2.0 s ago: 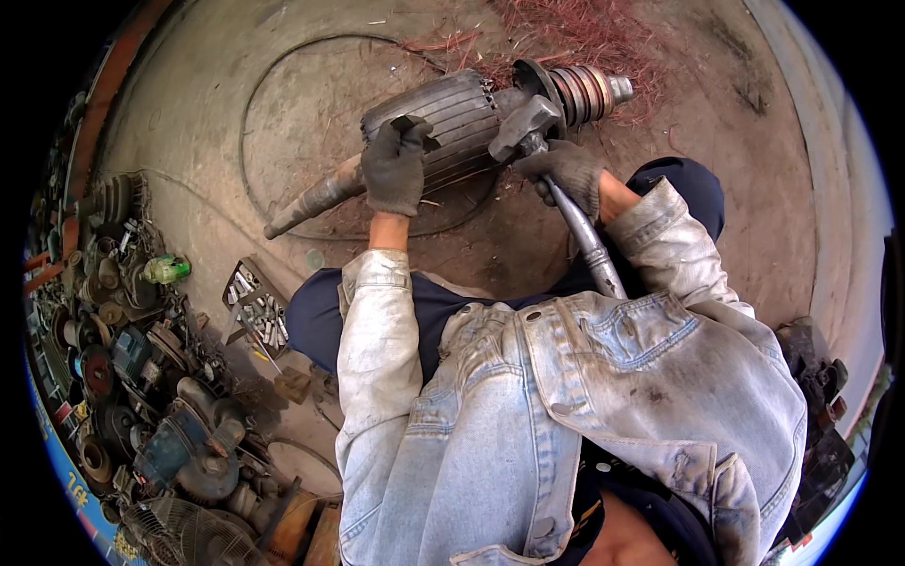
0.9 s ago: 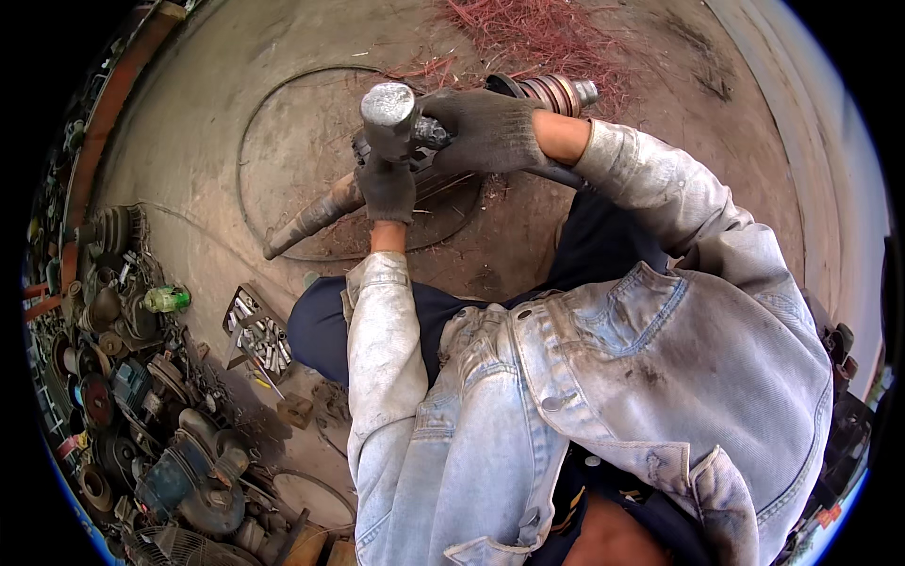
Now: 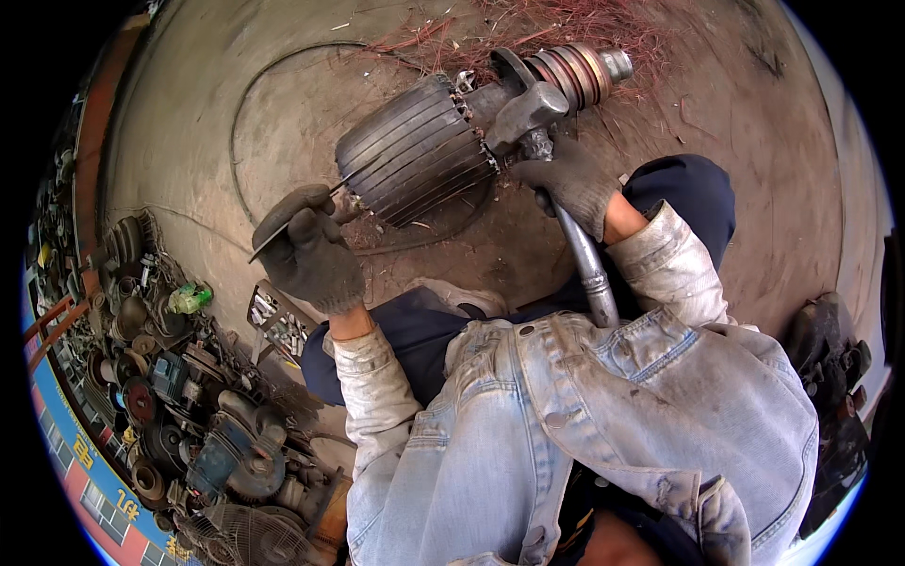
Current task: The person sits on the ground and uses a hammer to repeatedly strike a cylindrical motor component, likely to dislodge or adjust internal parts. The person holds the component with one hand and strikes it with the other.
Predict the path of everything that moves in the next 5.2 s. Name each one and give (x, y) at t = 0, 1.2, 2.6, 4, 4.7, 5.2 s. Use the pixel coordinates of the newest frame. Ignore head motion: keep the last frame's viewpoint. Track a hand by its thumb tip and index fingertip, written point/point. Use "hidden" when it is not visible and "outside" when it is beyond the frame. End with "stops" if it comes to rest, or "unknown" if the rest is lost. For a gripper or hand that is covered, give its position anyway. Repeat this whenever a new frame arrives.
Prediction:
steel sledge hammer: (544, 163) (531, 166) (567, 209) (550, 193) (547, 204) (393, 207)
thin flat metal blade: (294, 222) (395, 168) (397, 199) (410, 158) (400, 163) hidden
left hand: (309, 200)/(318, 186) (418, 155)/(412, 150) (399, 190)/(399, 184) (431, 157)/(432, 151) (424, 163)/(423, 158) (417, 178)/(426, 163)
right hand: (517, 167)/(524, 166) (505, 179)/(511, 176) (530, 204)/(535, 207) (518, 197)/(527, 200) (511, 213)/(521, 210) (440, 253)/(435, 197)

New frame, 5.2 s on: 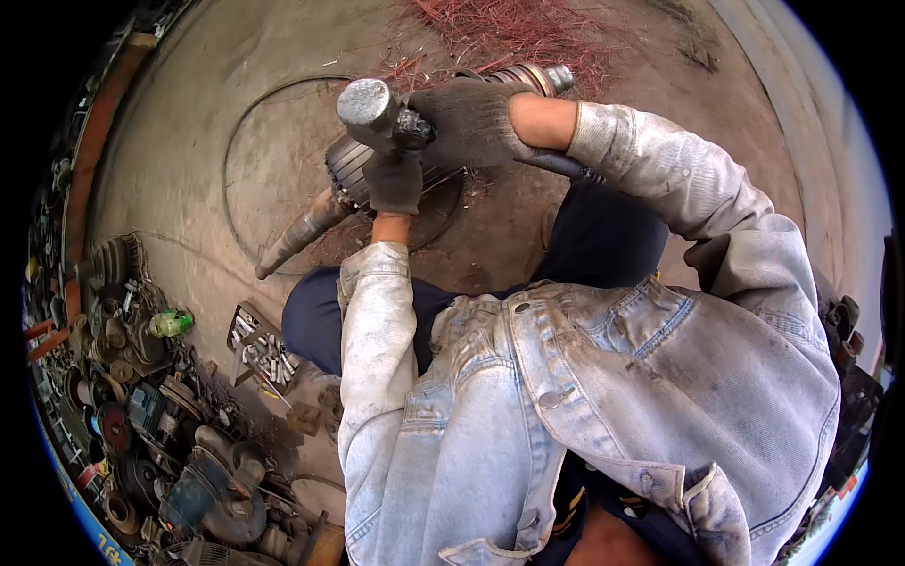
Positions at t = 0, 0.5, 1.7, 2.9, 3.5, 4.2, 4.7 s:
steel sledge hammer: (393, 125) (410, 128) (518, 125) (421, 107) (543, 135) (524, 127) (483, 89)
left hand: (404, 149)/(411, 135) (384, 147)/(385, 141) (430, 111)/(427, 108) (419, 135)/(415, 123) (418, 119)/(416, 119) (437, 107)/(433, 106) (427, 127)/(428, 120)
right hand: (427, 154)/(422, 123) (434, 165)/(435, 143) (498, 130)/(506, 136) (455, 142)/(451, 123) (516, 132)/(525, 141) (501, 129)/(509, 135) (471, 131)/(474, 116)

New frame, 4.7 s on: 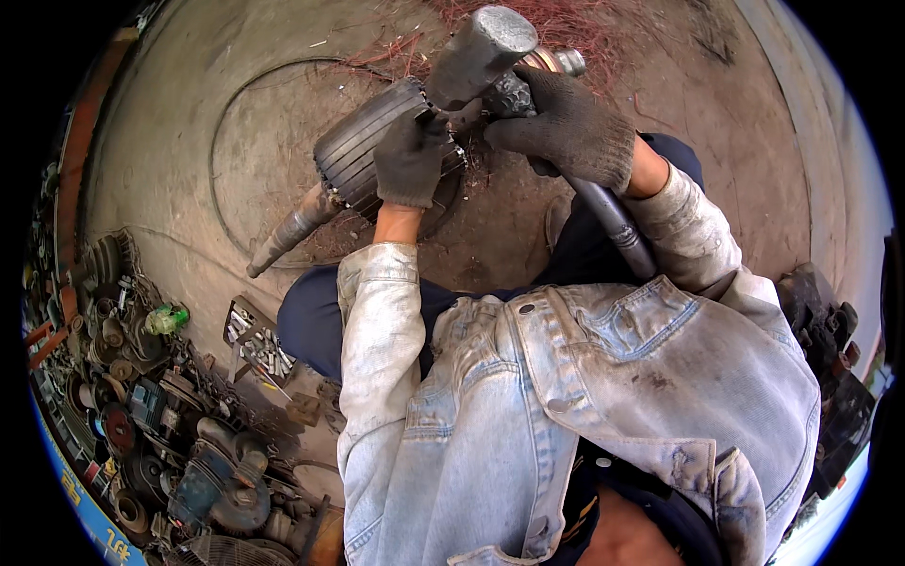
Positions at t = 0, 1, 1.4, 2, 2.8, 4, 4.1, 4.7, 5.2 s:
steel sledge hammer: (502, 85) (392, 112) (404, 124) (533, 93) (545, 109) (454, 100) (473, 92) (530, 75) (486, 87)
thin flat metal blade: (424, 116) hidden hidden (406, 132) (424, 104) hidden hidden (378, 121) (297, 182)
left hand: (429, 121)/(431, 113) (429, 120)/(419, 115) (429, 129)/(427, 118) (406, 122)/(405, 119) (444, 104)/(436, 99) (453, 126)/(452, 121) (454, 122)/(454, 116) (380, 118)/(373, 110) (278, 173)/(278, 170)
right hand: (489, 137)/(489, 116) (453, 142)/(443, 115) (463, 146)/(451, 114) (528, 126)/(531, 122) (529, 121)/(537, 128) (490, 136)/(483, 101) (502, 138)/(494, 104) (517, 89)/(524, 97) (476, 106)/(484, 108)

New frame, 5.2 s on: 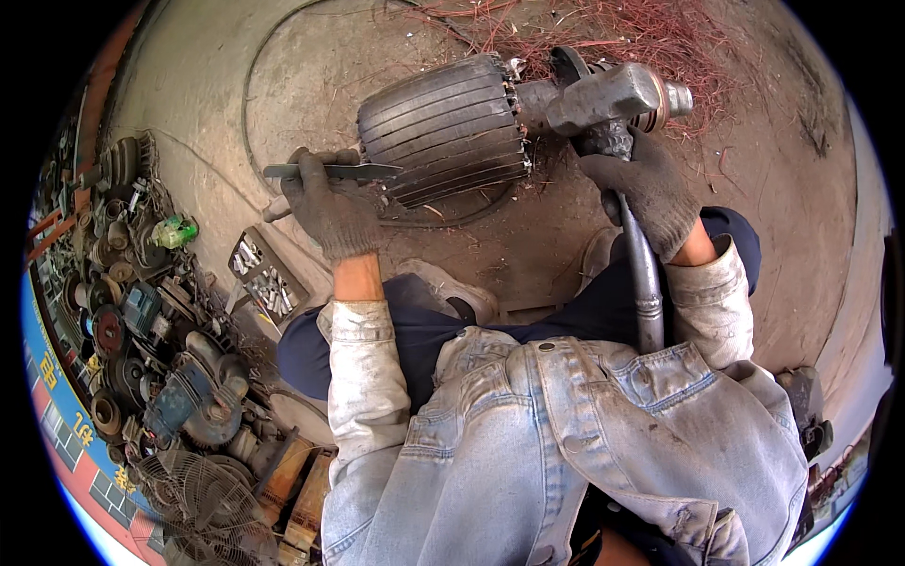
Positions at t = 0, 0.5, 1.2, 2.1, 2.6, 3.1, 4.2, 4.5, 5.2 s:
steel sledge hammer: (608, 139) (595, 225) (496, 297) (543, 317) (545, 309) (543, 281) (508, 251) (503, 320) (471, 294)
thin flat metal blade: (331, 171) (455, 251) (406, 288) hidden hidden hidden (379, 254) (368, 270) hidden
left hand: (308, 157)/(310, 150) (483, 264)/(492, 252) (416, 258)/(421, 243) (444, 248)/(451, 229) (458, 247)/(472, 227) (462, 235)/(474, 215) (431, 259)/(417, 256) (416, 273)/(398, 268) (432, 251)/(414, 237)
right hand: (586, 161)/(594, 161) (564, 247)/(574, 226) (472, 316)/(477, 295) (500, 330)/(507, 310) (516, 324)/(524, 308) (516, 295)/(527, 287) (481, 273)/(490, 257) (463, 330)/(467, 306) (455, 316)/(458, 298)

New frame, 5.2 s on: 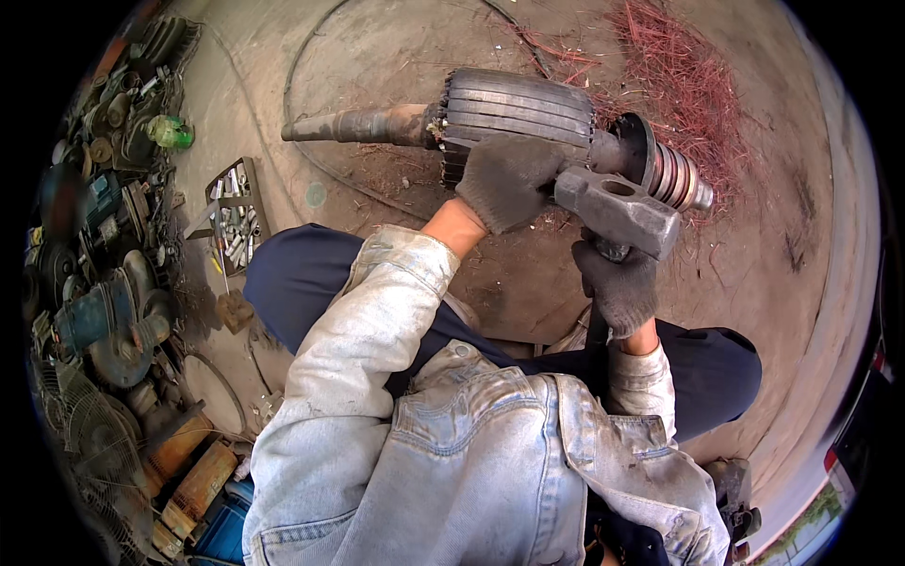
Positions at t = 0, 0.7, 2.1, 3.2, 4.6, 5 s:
steel sledge hammer: (614, 226) (604, 224) (642, 229) (624, 206) (681, 233) (663, 231)
thin flat metal blade: hidden hidden (542, 163) (514, 157) (532, 180) (555, 175)
left hand: (567, 183)/(568, 157) (570, 182)/(569, 162) (563, 163)/(558, 146) (579, 186)/(579, 174) (606, 175)/(608, 153) (609, 162)/(612, 148)
right hand: (585, 247)/(591, 231) (588, 245)/(592, 229) (583, 238)/(589, 232) (592, 212)/(601, 212) (635, 244)/(643, 232) (624, 240)/(629, 232)

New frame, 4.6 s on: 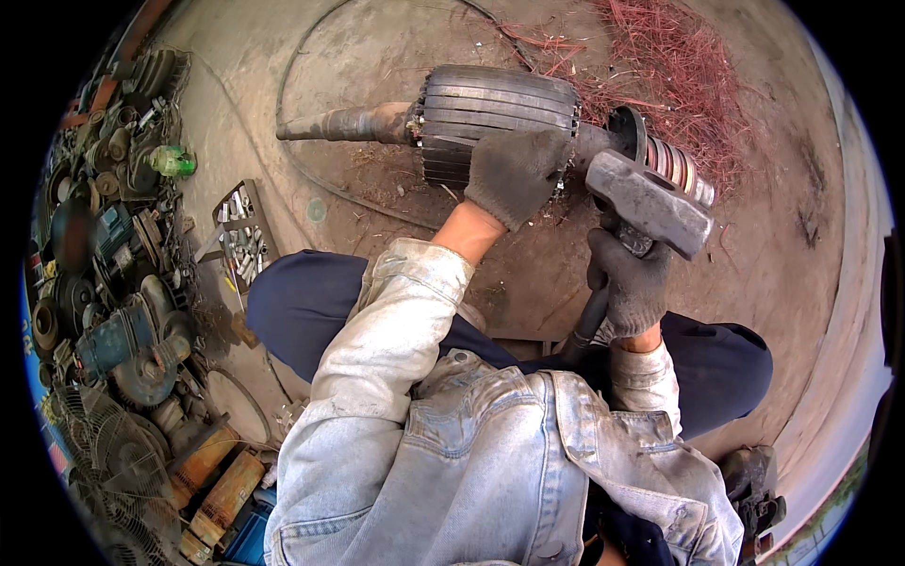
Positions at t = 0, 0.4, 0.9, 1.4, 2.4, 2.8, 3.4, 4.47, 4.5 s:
steel sledge hammer: (641, 222) (623, 222) (626, 225) (584, 204) (547, 202) (602, 210) (640, 231) (660, 232) (674, 237)
thin flat metal blade: (488, 184) (506, 177) (501, 182) (477, 166) (475, 149) (357, 142) (547, 174) (554, 159) (568, 162)
left hand: (564, 169)/(562, 147) (562, 157)/(563, 142) (565, 166)/(563, 147) (542, 154)/(539, 138) (517, 139)/(515, 130) (319, 116)/(325, 126) (591, 182)/(599, 168) (598, 163)/(604, 152) (608, 165)/(615, 153)
right hand: (591, 238)/(600, 225) (580, 235)/(587, 226) (581, 238)/(587, 230) (554, 227)/(560, 219) (528, 230)/(533, 223) (575, 216)/(582, 211) (611, 236)/(615, 233) (634, 247)/(638, 236) (651, 250)/(655, 240)

